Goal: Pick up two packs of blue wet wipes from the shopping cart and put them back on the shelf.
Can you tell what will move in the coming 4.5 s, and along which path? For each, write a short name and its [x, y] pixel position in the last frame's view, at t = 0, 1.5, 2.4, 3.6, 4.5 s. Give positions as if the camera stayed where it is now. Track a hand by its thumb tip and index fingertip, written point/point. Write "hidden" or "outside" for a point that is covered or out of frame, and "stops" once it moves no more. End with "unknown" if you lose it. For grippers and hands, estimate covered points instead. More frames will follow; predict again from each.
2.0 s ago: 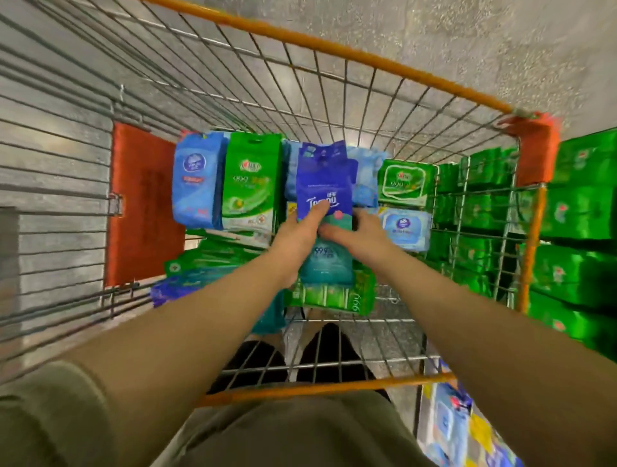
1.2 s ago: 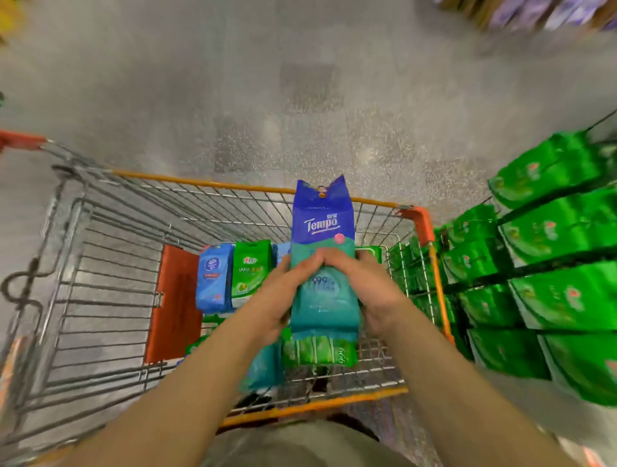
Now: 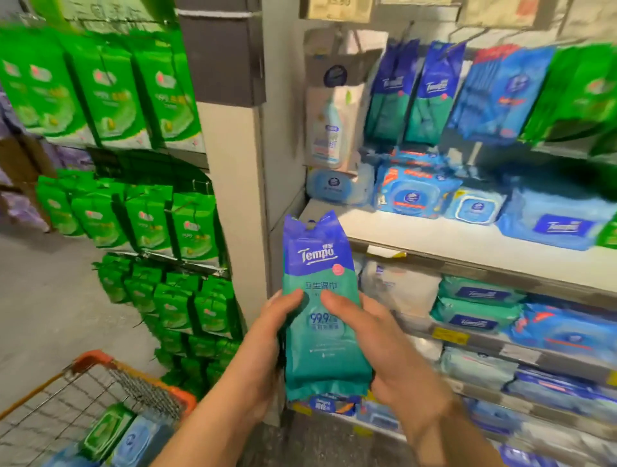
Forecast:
blue and teal Tempo wipes pack: [322, 308] [421, 113] [410, 95] [395, 97] [417, 74]
blue and teal Tempo wipes pack: hidden [369, 109] [366, 104] [362, 124] [390, 115]
left hand: [309, 301]/[319, 295] [387, 146]/[353, 136] [376, 133]/[344, 131] [365, 162]/[344, 146] [380, 148]/[370, 136]
right hand: [317, 298]/[306, 291] [423, 116]/[420, 104] [413, 105]/[423, 84] [400, 105]/[404, 122] [408, 144]/[381, 153]

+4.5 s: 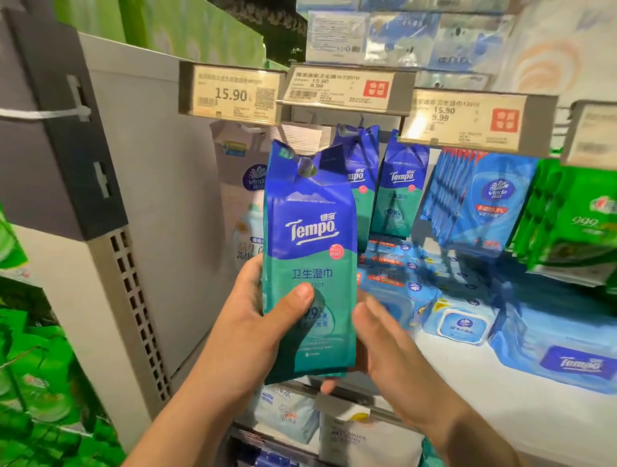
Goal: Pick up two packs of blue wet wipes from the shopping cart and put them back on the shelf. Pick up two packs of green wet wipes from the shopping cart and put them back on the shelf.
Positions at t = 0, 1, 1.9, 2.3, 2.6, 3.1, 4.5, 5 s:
blue and teal Tempo wipes pack: [309, 265] [349, 242] [345, 222] [349, 197] [345, 194] stops
left hand: [306, 297]/[299, 265] [323, 288]/[321, 245] [323, 277]/[334, 262] [325, 257]/[341, 246] [325, 268]/[316, 257] [323, 320]/[319, 305] unknown
right hand: [345, 301]/[317, 291] [351, 281]/[341, 276] [346, 261]/[355, 263] [352, 218]/[355, 233] [347, 219]/[358, 236] [384, 319]/[383, 325] outside unknown

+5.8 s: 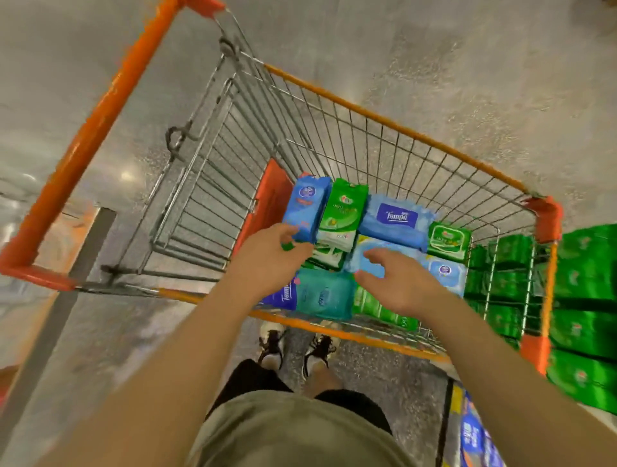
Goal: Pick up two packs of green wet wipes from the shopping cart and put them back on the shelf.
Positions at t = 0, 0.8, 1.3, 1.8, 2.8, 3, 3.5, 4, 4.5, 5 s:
blue and teal Tempo wipes pack: [308, 293] [303, 291] [309, 273] [414, 229] hidden hidden hidden hidden hidden hidden
left hand: [311, 244]/[299, 228] [293, 239]/[278, 231] [289, 240]/[275, 236] [416, 234]/[400, 224] unknown
right hand: [353, 269]/[364, 248] [307, 300]/[318, 270] [309, 283]/[325, 273] [408, 243]/[385, 237] unknown

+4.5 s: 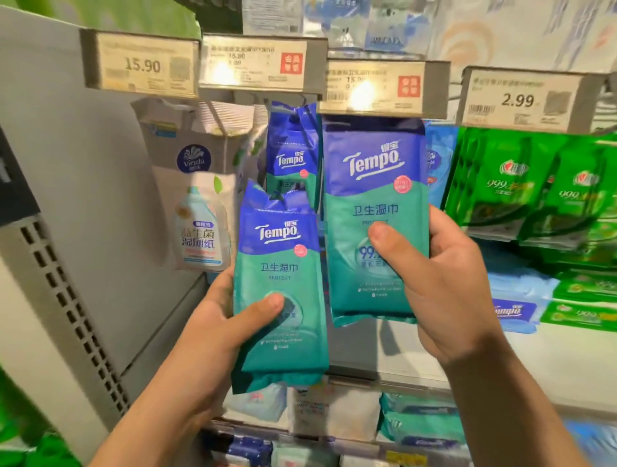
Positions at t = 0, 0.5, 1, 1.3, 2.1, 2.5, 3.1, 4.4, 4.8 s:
blue and teal Tempo wipes pack: [376, 217] [366, 227] [364, 210] [354, 200] [349, 175] [348, 168] [348, 168] hidden hidden
blue and teal Tempo wipes pack: [280, 284] [275, 283] [282, 283] [277, 285] [282, 281] [296, 275] [341, 257] [353, 204] [349, 184]
left hand: [280, 308]/[277, 267] [280, 309]/[274, 267] [298, 315]/[281, 262] [280, 305]/[275, 260] [284, 302]/[273, 258] [297, 305]/[289, 257] [335, 318]/[336, 281] [347, 242]/[341, 247] [346, 211]/[339, 234]
right hand: [371, 228]/[375, 203] [352, 262]/[373, 224] [360, 230]/[367, 217] [354, 245]/[352, 249] [358, 205]/[357, 219] [355, 262]/[325, 282] [360, 291]/[352, 281] [368, 242]/[353, 255] [361, 213]/[353, 233]

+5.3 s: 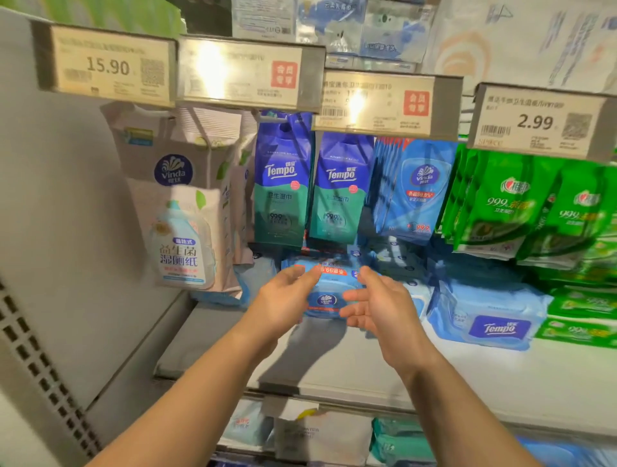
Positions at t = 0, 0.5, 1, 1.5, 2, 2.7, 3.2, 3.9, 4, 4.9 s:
left hand: [316, 268]/[310, 268] [290, 383]/[279, 333] outside/[251, 417] outside unknown
right hand: [360, 269]/[353, 281] [367, 389]/[384, 359] outside/[404, 454] outside outside unknown

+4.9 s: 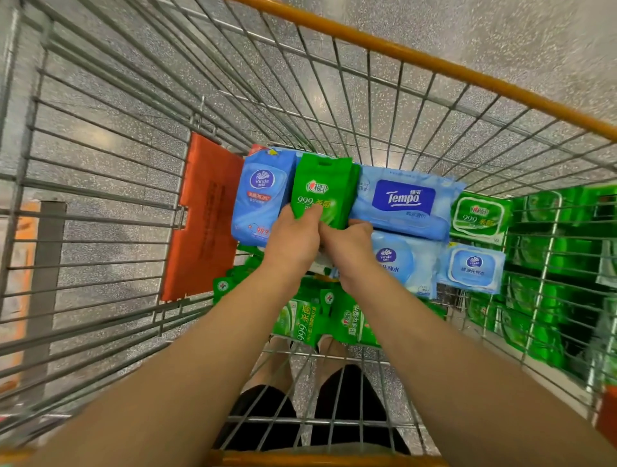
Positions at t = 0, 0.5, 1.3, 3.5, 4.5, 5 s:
right hand: [305, 215]/[340, 221] [312, 230]/[322, 223] unknown

